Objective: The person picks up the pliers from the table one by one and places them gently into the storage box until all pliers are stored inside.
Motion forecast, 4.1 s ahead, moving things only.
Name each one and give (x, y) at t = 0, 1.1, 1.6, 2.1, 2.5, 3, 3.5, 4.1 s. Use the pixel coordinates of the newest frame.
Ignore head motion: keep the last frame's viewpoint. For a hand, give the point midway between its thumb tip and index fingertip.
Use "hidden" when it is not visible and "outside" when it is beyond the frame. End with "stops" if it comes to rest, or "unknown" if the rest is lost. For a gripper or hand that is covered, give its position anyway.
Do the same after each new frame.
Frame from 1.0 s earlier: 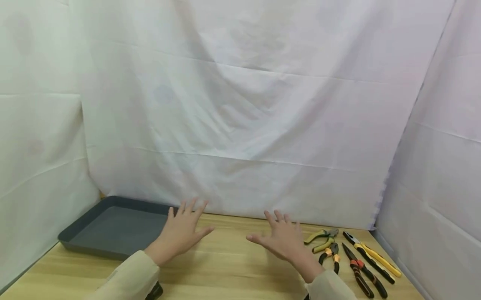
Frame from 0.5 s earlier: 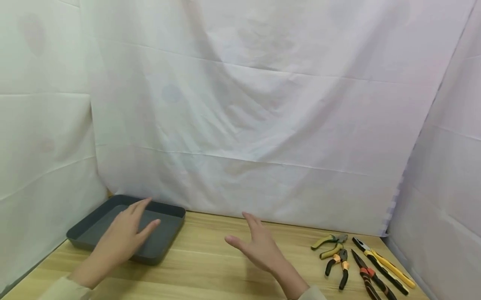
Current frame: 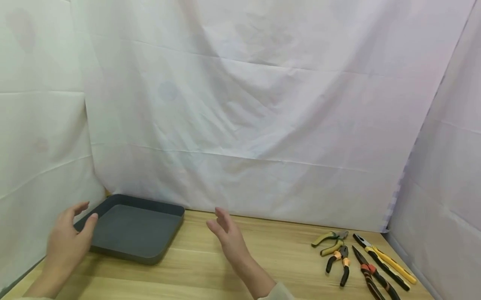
dark gray plastic tray: (129, 228) (127, 228) (142, 228) (146, 229) (155, 231) (165, 232) (179, 234) (199, 236)
left hand: (87, 210) (66, 230) (87, 230) unknown
right hand: (211, 214) (181, 236) (170, 239) (180, 239) (188, 241) (199, 242) unknown

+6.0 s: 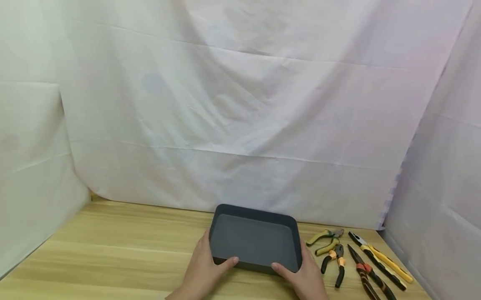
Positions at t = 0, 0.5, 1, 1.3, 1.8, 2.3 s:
left hand: (222, 244) (218, 241) (216, 238) stops
right hand: (291, 250) (289, 250) (288, 249) (288, 250) (291, 246) (310, 239)

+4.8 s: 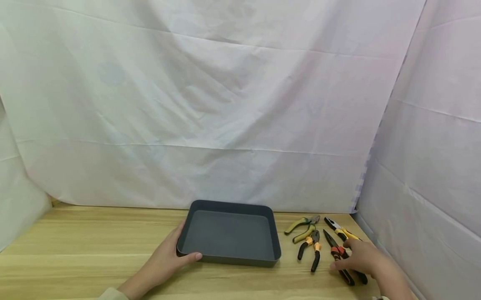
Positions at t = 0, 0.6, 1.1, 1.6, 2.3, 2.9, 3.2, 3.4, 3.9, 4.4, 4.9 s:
red and black needle-nose pliers: (341, 255) (341, 255) (341, 254) (341, 254) (344, 250) (343, 244) (343, 238) (341, 237) (341, 233) (340, 229) (339, 227)
right hand: (339, 259) (338, 263) (339, 263) (340, 262) (343, 258) (343, 247) (341, 241) (339, 239) (339, 236) (337, 230) (335, 226)

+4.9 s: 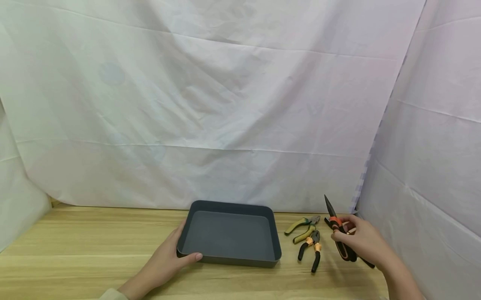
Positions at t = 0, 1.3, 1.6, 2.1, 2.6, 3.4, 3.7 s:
red and black needle-nose pliers: (339, 227) (325, 224) (325, 224) (320, 225) (318, 224) (319, 222) hidden
right hand: (335, 227) (322, 227) (322, 226) (317, 228) (316, 226) (316, 223) unknown

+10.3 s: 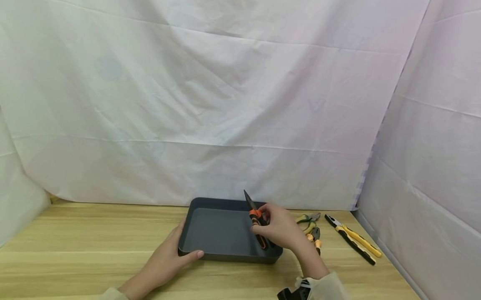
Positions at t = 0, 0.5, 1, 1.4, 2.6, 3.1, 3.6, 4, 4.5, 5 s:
red and black needle-nose pliers: (258, 219) (254, 223) (252, 227) (250, 228) (250, 229) (252, 227) (252, 229) stops
right hand: (254, 224) (251, 228) (248, 232) (247, 235) (248, 234) (249, 232) (248, 233) (248, 236) stops

